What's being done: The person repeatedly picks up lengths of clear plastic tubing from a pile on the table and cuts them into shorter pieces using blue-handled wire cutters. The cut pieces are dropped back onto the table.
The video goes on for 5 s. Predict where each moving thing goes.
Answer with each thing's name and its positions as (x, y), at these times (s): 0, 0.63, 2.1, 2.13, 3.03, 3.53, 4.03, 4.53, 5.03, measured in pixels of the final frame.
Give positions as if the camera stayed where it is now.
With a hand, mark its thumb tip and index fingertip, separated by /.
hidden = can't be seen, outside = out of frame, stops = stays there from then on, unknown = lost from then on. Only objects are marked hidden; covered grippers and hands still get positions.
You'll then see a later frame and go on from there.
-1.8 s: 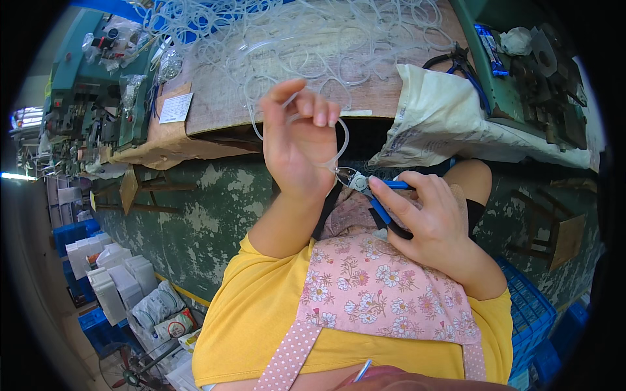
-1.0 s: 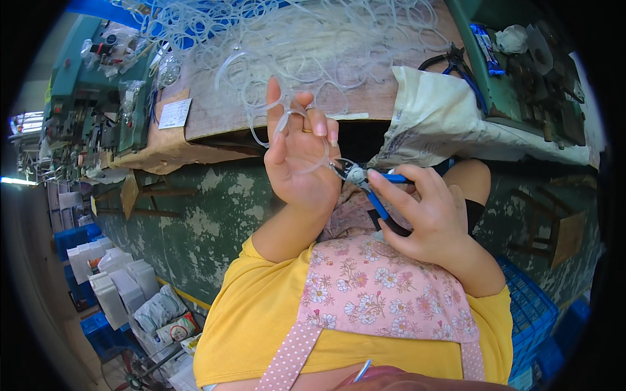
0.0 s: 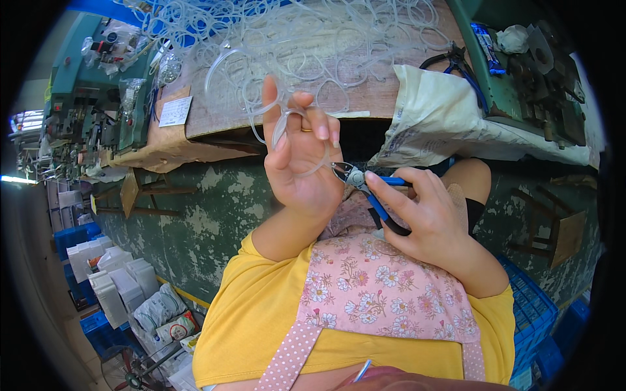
blue-handled wire cutters: (372, 189) (410, 182) (407, 163) (410, 161) (374, 193) (371, 193) (414, 184) (411, 183) (391, 192)
clear looped plastic tubing: (283, 108) (340, 98) hidden hidden hidden hidden hidden hidden hidden
clear looped plastic tubing: hidden hidden hidden hidden (290, 116) (290, 118) (320, 105) (216, 102) hidden
left hand: (271, 144)/(263, 78) (308, 114)/(341, 72) (353, 135)/(329, 82) (346, 130)/(334, 87) (246, 116)/(278, 64) (238, 121)/(283, 65) (279, 89)/(338, 58) (227, 112)/(215, 95) (238, 106)/(204, 96)
right hand: (391, 223)/(366, 178) (403, 211)/(395, 170) (388, 197)/(386, 134) (387, 197)/(384, 136) (392, 223)/(372, 181) (394, 215)/(367, 183) (404, 206)/(399, 163) (410, 206)/(403, 156) (400, 210)/(384, 164)

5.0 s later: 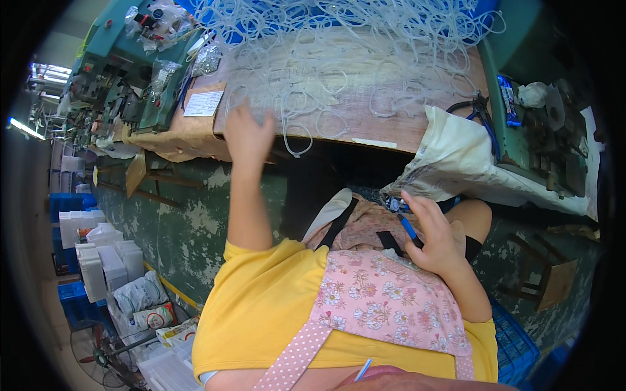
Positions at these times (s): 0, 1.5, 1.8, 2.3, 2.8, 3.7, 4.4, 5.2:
blue-handled wire cutters: (404, 219) (390, 210) (389, 211) (405, 207) (405, 203) (404, 207) (389, 209) (400, 202)
clear looped plastic tubing: hidden (333, 120) (333, 123) (364, 124) (232, 99) hidden hidden hidden
clear looped plastic tubing: hidden hidden hidden hidden hidden (279, 64) (324, 124) (349, 108)
left hand: (272, 113)/(240, 96) (298, 145)/(318, 89) (300, 153)/(318, 91) (331, 125)/(367, 96) (248, 103)/(229, 91) (276, 66)/(278, 59) (261, 105)/(331, 67) (311, 100)/(354, 67)
right hand: (409, 237)/(403, 193) (398, 242)/(390, 199) (400, 243)/(389, 200) (409, 235)/(404, 194) (405, 233)/(402, 188) (402, 240)/(408, 191) (399, 240)/(392, 198) (401, 235)/(398, 191)

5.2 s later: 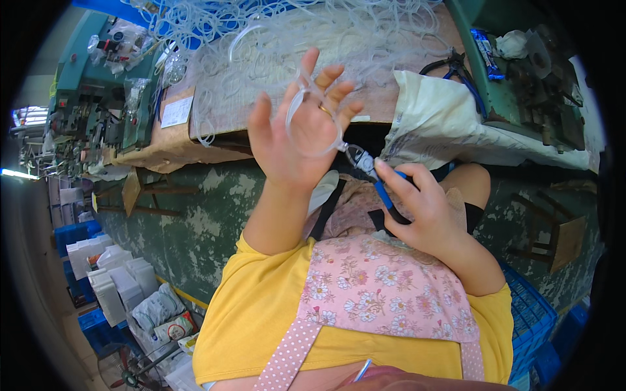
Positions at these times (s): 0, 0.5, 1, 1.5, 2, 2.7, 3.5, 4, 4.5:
blue-handled wire cutters: (379, 177) (370, 182) (371, 185) (387, 175) (385, 177) (379, 181) (369, 183) (368, 190) (368, 191)
clear looped plastic tubing: (301, 88) (291, 97) (295, 99) (351, 94) (286, 93) hidden hidden hidden hidden
clear looped plastic tubing: hidden hidden hidden hidden hidden (251, 65) (284, 108) (286, 114) (287, 113)
left hand: (256, 89)/(303, 45) (280, 124)/(277, 65) (284, 125)/(282, 65) (322, 105)/(354, 70) (267, 100)/(281, 78) (244, 74)/(246, 64) (215, 106)/(285, 59) (214, 120)/(285, 63) (216, 115)/(291, 59)
right hand: (388, 212)/(372, 167) (388, 211)/(367, 171) (393, 218)/(367, 175) (412, 192)/(388, 164) (393, 204)/(378, 163) (390, 209)/(376, 168) (383, 213)/(368, 171) (385, 219)/(365, 179) (388, 217)/(365, 180)

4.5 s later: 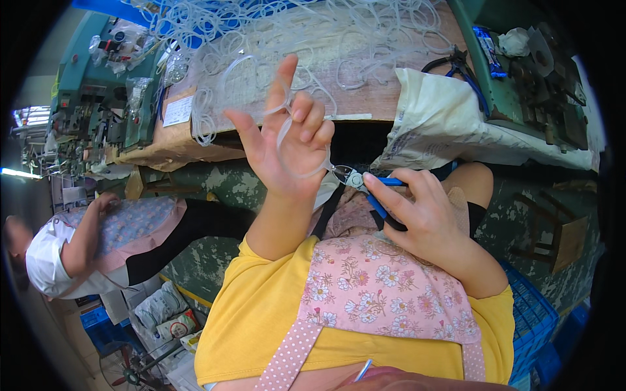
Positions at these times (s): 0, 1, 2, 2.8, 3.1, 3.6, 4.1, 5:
blue-handled wire cutters: (370, 190) (388, 176) (369, 144) (381, 220) (380, 185) (365, 194) (370, 189) (373, 186)
clear looped plastic tubing: (288, 111) (189, 103) hidden hidden hidden hidden hidden hidden
clear looped plastic tubing: hidden hidden (318, 107) (318, 115) (307, 114) (284, 120) (312, 111) (199, 102)
left hand: (216, 114)/(291, 58) (210, 88)/(186, 94) (305, 126)/(321, 109) (295, 110)/(335, 94) (297, 137)/(297, 78) (278, 156)/(267, 81) (286, 135)/(309, 73) (207, 104)/(188, 99)
right hand: (390, 216)/(366, 179) (395, 204)/(384, 161) (377, 174)/(359, 137) (377, 228)/(374, 177) (387, 216)/(380, 163) (386, 225)/(362, 183) (396, 206)/(364, 181) (385, 215)/(369, 174)

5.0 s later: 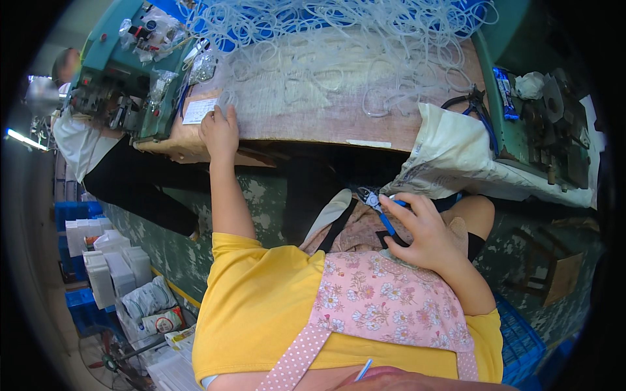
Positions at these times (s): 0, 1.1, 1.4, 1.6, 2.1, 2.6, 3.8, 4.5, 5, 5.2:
blue-handled wire cutters: (384, 210) (417, 192) (387, 210) (382, 216) (382, 217) (386, 213) (408, 211) (384, 217) stops
clear looped plastic tubing: hidden (312, 106) (324, 127) (324, 134) (328, 136) (359, 133) hidden hidden hidden hidden
clear looped plastic tubing: hidden hidden hidden hidden hidden hidden (323, 76) (317, 141) (318, 141) (330, 138)
left hand: (231, 108)/(212, 100) (309, 96)/(310, 73) (318, 152)/(322, 90) (315, 169)/(320, 92) (315, 168)/(331, 97) (336, 151)/(374, 104) (336, 87)/(327, 67) (277, 133)/(298, 84) (272, 133)/(305, 83) (286, 122)/(324, 80)
right hand: (392, 238)/(383, 199) (406, 226)/(411, 174) (395, 241)/(387, 198) (395, 246)/(382, 206) (396, 242)/(380, 210) (401, 239)/(392, 204) (405, 244)/(408, 197) (394, 245)/(384, 207) (395, 247)/(382, 209) (397, 242)/(381, 210)

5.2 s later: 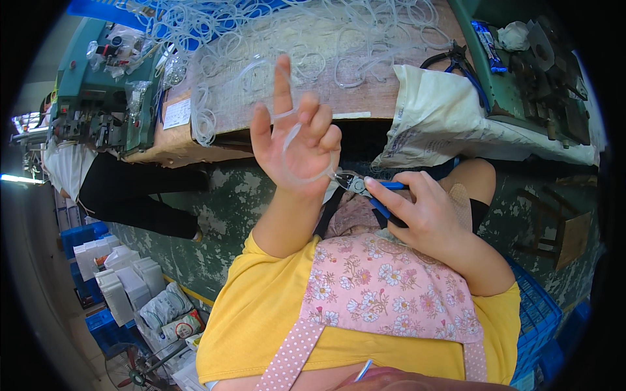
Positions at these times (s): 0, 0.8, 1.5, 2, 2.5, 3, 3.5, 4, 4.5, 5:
blue-handled wire cutters: (373, 193) (386, 183) (391, 186) (404, 169) (402, 164) (370, 189) (373, 189) (371, 175) (384, 179) (398, 168)
clear looped plastic tubing: (296, 116) (194, 97) hidden hidden hidden hidden hidden hidden hidden hidden
clear looped plastic tubing: hidden hidden (290, 67) (349, 135) (308, 105) (286, 119) (309, 110) (315, 102) (205, 85) hidden
left hand: (246, 108)/(282, 57) (213, 87)/(181, 86) (294, 55)/(282, 70) (318, 131)/(330, 154) (295, 129)/(302, 85) (270, 157)/(267, 91) (279, 136)/(307, 81) (291, 113)/(305, 80) (231, 71)/(210, 67) (247, 51)/(239, 50)
right hand: (391, 217)/(365, 185) (394, 212)/(382, 170) (396, 219)/(388, 173) (400, 189)/(390, 140) (396, 192)/(402, 133) (387, 217)/(367, 178) (395, 208)/(366, 179) (390, 202)/(369, 167) (391, 205)/(380, 164) (391, 207)/(395, 148)

